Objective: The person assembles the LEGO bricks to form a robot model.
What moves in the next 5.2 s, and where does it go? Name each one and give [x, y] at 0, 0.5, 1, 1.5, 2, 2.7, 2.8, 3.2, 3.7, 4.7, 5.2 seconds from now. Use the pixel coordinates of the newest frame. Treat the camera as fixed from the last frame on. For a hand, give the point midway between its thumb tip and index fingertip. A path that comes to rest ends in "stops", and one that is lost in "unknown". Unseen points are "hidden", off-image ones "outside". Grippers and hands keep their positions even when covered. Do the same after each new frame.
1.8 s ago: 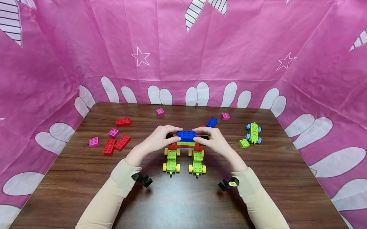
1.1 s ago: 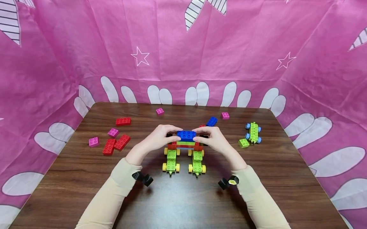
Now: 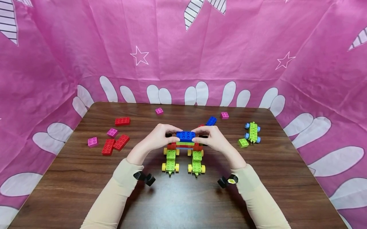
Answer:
right hand: [195, 137] [195, 137] [196, 137] [196, 136] [206, 123] [216, 120] [215, 120] [216, 121] [217, 122] stops

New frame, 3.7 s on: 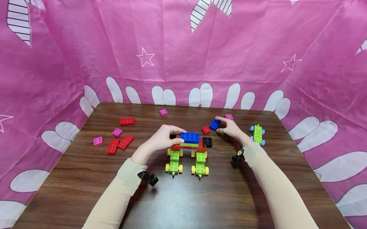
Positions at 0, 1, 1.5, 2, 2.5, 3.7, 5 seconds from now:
blue 2x4 brick: [215, 125] [214, 125] [216, 126] [219, 125] [214, 118] [192, 129] [191, 132]
left hand: [188, 138] [188, 138] [188, 138] [188, 137] [188, 137] [188, 128] [188, 133]
right hand: [221, 124] [218, 125] [219, 126] [222, 124] [217, 119] [194, 131] [198, 133]

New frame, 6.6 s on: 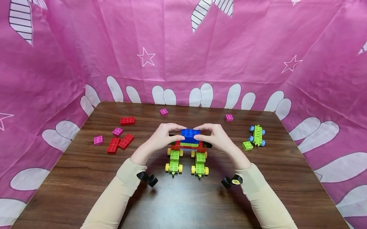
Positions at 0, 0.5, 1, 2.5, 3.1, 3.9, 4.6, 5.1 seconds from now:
left hand: [189, 134] [189, 134] [189, 135] [146, 131] [134, 136] [132, 139] [137, 139] [136, 141]

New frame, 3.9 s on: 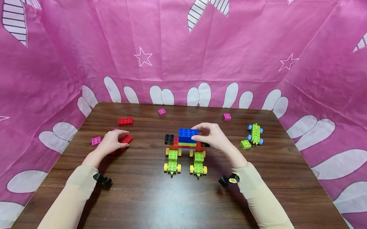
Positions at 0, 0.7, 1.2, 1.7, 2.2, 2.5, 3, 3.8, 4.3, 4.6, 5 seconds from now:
red 2x4 brick: [126, 141] [130, 140] [131, 140] [133, 136] [146, 128] [156, 123] [170, 125] [177, 130] stops
left hand: [130, 139] [135, 139] [134, 142] [138, 137] [153, 128] [163, 123] [178, 126] [186, 132] stops

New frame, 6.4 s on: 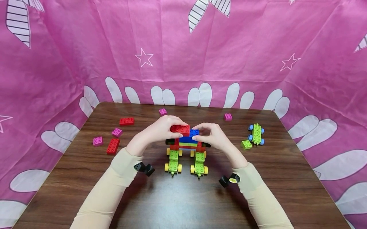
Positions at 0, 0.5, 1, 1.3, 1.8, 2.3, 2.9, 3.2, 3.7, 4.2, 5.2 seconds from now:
left hand: [189, 132] [189, 132] [188, 131] [186, 131] [168, 126] [138, 128] [120, 139] [118, 143] [117, 146] [116, 146] [120, 151]

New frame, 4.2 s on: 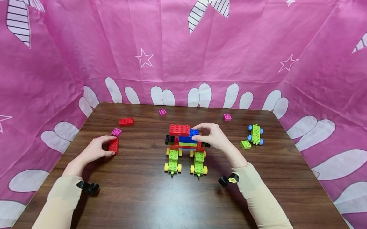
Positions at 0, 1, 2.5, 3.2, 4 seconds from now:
red 2x4 brick: [114, 146] [115, 149] [118, 150] [137, 129] [175, 114]
left hand: [116, 146] [120, 151] [121, 151] [140, 130] [180, 114]
right hand: [196, 134] [196, 134] [196, 134] [196, 134] [197, 119]

